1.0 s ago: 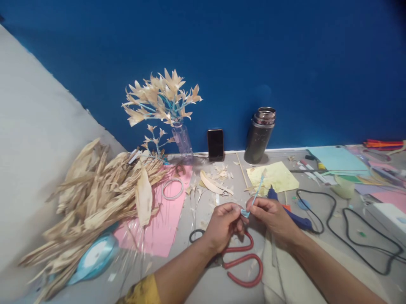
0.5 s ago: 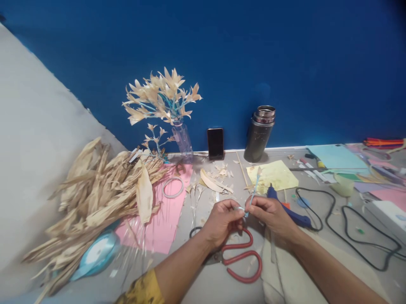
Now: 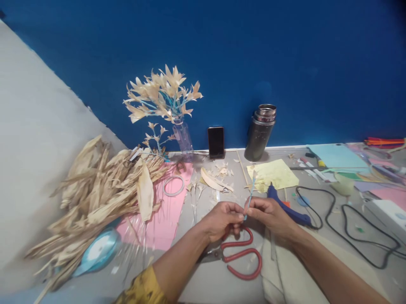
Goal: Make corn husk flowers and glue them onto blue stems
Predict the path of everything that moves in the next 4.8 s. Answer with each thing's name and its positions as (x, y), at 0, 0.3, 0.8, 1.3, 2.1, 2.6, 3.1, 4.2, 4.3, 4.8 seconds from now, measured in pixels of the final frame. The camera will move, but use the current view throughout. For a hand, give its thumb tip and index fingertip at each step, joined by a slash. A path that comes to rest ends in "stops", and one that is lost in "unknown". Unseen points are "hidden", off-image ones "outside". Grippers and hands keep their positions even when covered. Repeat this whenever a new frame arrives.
blue stem with corn husk flower: (251, 197) (251, 197) (249, 199) (232, 197) (231, 194) (230, 195) (225, 194) (244, 161) (246, 161) (233, 168)
blue hot glue gun: (284, 207) (284, 207) (284, 207) (284, 207) (284, 207) (284, 207) (284, 207) (279, 203) (280, 202) (302, 197)
left hand: (249, 219)/(243, 216) (250, 222)/(243, 218) (251, 227)/(246, 222) (241, 205)/(235, 205) (239, 201)/(234, 203) (238, 201)/(233, 207) (233, 200)/(228, 204) (259, 169)/(250, 170) (258, 162)/(255, 165) (251, 171)/(242, 173)
right hand: (244, 208)/(249, 218) (247, 211)/(249, 219) (246, 215)/(249, 224) (239, 212)/(244, 216) (239, 207)/(246, 213) (241, 209)/(246, 214) (258, 204)/(259, 209) (284, 210)/(276, 203) (286, 210)/(277, 201) (300, 206)/(288, 204)

